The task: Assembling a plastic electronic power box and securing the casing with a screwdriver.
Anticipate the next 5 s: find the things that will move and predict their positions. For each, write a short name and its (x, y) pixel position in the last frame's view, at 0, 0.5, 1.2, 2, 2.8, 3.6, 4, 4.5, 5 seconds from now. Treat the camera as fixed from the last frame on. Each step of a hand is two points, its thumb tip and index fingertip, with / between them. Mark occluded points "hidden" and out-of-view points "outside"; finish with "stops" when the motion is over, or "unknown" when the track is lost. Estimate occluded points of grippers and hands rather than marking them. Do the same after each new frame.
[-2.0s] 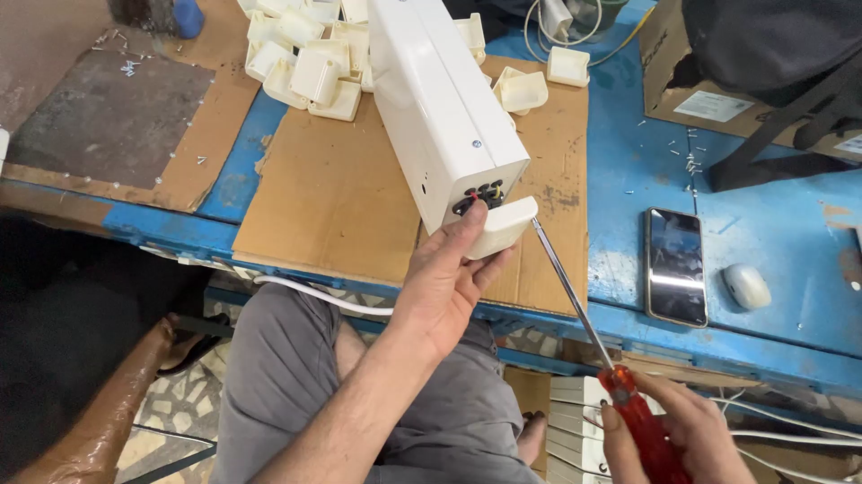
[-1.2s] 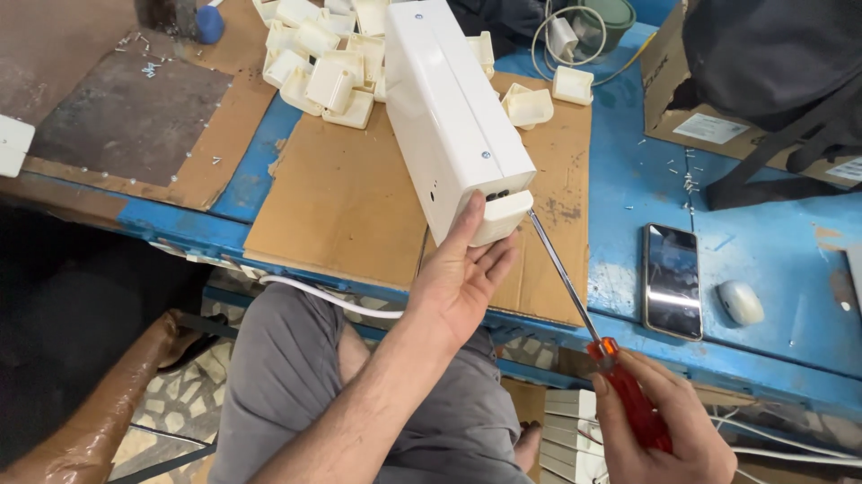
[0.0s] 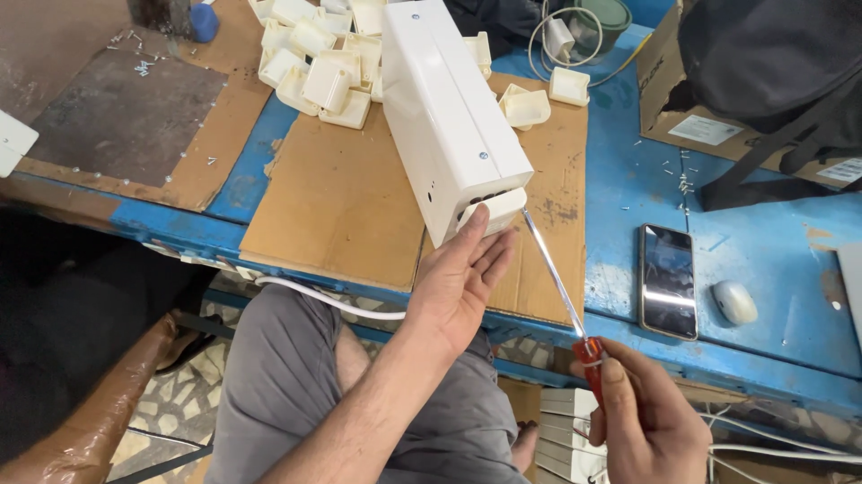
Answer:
red-handled screwdriver: (586, 347) (588, 347) (595, 349) (589, 347) (563, 387) stops
left hand: (479, 218)/(490, 215) (472, 219)/(488, 216) (474, 219)/(490, 218) (468, 217)/(489, 219) (465, 220)/(480, 216) (468, 256)/(483, 232) (469, 255)/(482, 245) (469, 253)/(479, 250) (456, 255)/(469, 245)
right hand: (609, 368)/(603, 348) (611, 368)/(597, 364) (608, 373)/(611, 359) (603, 362)/(582, 358) (570, 413)/(576, 389) (574, 409)/(583, 388) stops

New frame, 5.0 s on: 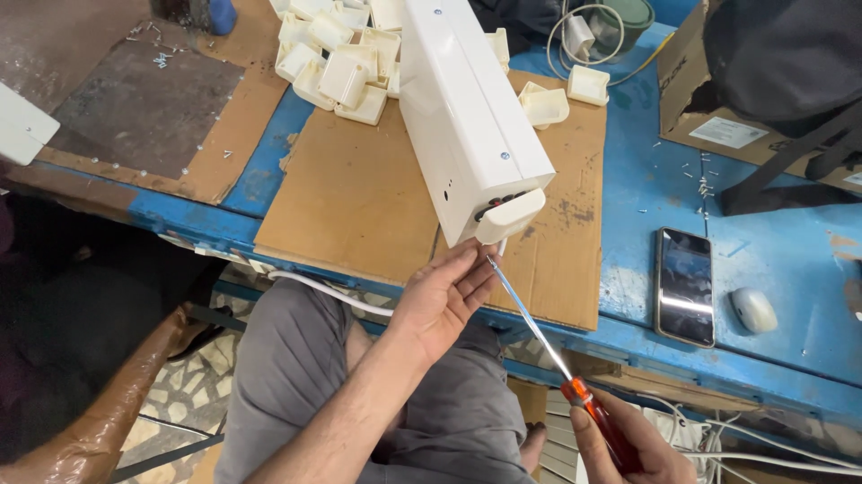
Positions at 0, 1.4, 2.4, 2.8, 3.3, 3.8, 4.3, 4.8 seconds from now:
red-handled screwdriver: (574, 387) (578, 390) (619, 340) (613, 399) (580, 381) (559, 372) (555, 359) (551, 356)
left hand: (464, 254)/(478, 244) (473, 252)/(483, 254) (500, 211)/(510, 217) (482, 203)/(503, 218) (491, 208)/(506, 221) (501, 213)/(505, 212) (498, 213)/(506, 214) (496, 206)/(502, 202)
right hand: (580, 413)/(592, 389) (579, 424)/(604, 382) (613, 368)/(639, 340) (611, 422)/(627, 390) (579, 406)/(599, 378) (555, 393)/(582, 367) (549, 387)/(573, 357) (544, 382)/(562, 355)

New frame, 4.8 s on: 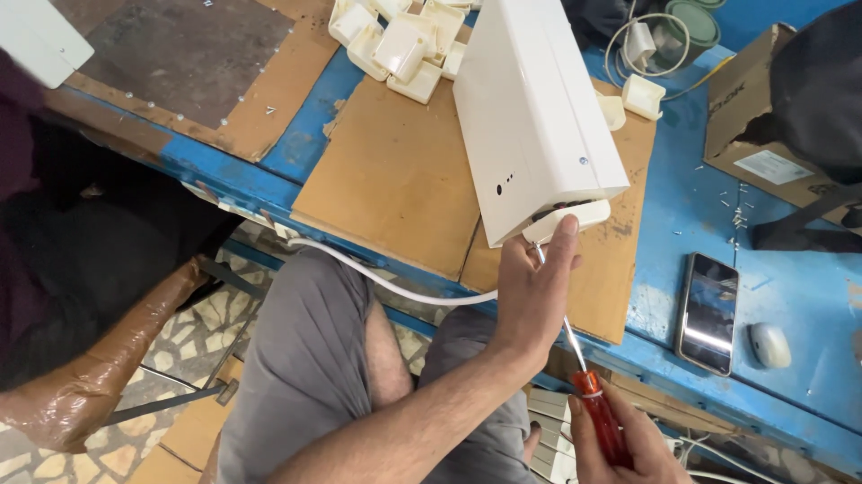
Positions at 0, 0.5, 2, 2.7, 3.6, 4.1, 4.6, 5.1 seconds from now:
red-handled screwdriver: (586, 380) (587, 379) (654, 377) (637, 378) (602, 369) (606, 366) (619, 366) (606, 369)
white power box with cord: (532, 118) (535, 114) (555, 126) (544, 131) (538, 118) stops
left hand: (570, 224)/(566, 219) (562, 237)/(561, 241) (512, 281)/(503, 259) (644, 116)/(613, 115) (640, 121)/(614, 124) stops
right hand: (576, 406)/(598, 382) (580, 399)/(602, 382) (648, 399)/(680, 374) (631, 400)/(659, 375) (602, 377)/(600, 378) (614, 373)/(608, 377) (610, 382)/(639, 365) (624, 374)/(595, 379)

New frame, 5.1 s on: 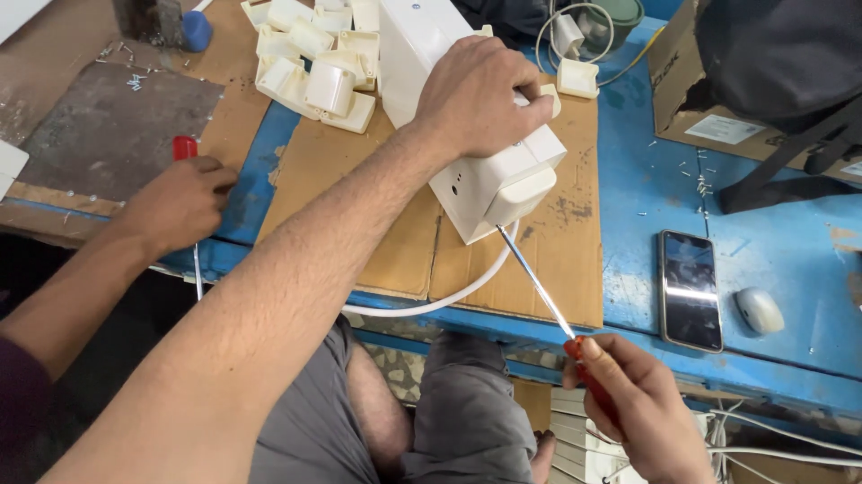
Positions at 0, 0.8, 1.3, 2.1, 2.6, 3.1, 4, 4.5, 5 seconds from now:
right hand: (591, 347)/(568, 356) (593, 349)/(568, 342) (564, 359)/(591, 335) (573, 359)/(590, 337) (593, 339)/(571, 343) (553, 354)/(587, 343) (573, 356)/(587, 341) (589, 344)/(564, 345) (579, 356)/(568, 343)

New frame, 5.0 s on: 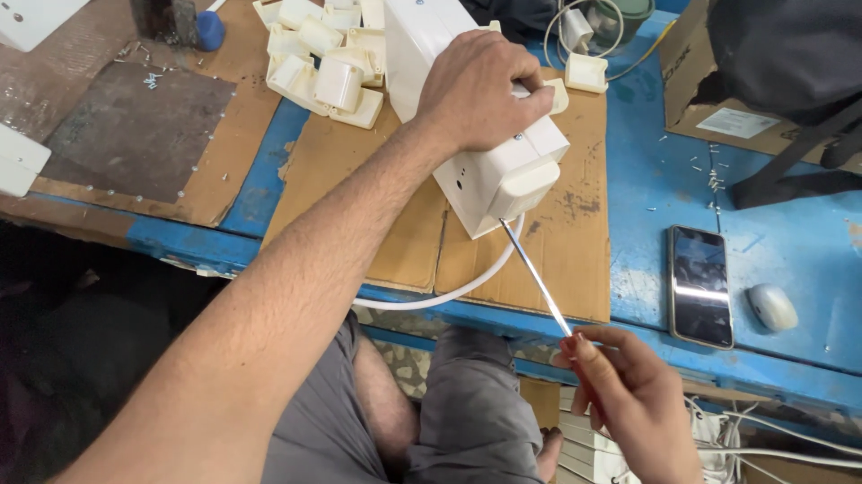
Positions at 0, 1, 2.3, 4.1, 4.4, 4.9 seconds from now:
left hand: (541, 90)/(521, 101) (539, 88)/(519, 98) (537, 90)/(519, 101) (543, 82)/(534, 68) (545, 91)/(524, 89) (538, 93)/(521, 96)
right hand: (585, 350)/(574, 338) (594, 341)/(573, 341) (595, 335)/(577, 327) unknown

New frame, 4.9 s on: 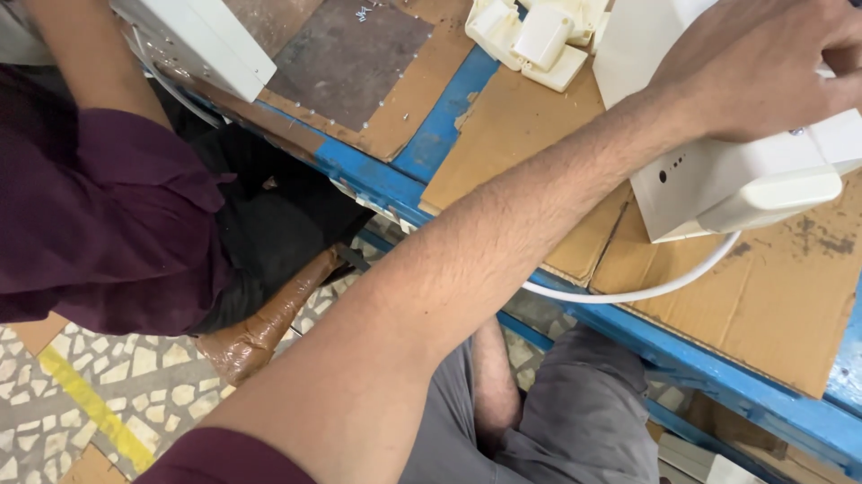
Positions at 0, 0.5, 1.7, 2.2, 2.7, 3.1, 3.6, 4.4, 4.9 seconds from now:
red-handled screwdriver: hidden outside (763, 436) (788, 447) (787, 447) (792, 450) (802, 441) outside outside
white power box with cord: (707, 105) (743, 106) (730, 109) stops
left hand: (856, 82)/(820, 83) outside/(842, 91) outside/(827, 112) outside/(834, 113) outside/(833, 113) outside/(835, 113) outside/(834, 109) outside/(833, 110) outside/(826, 110)

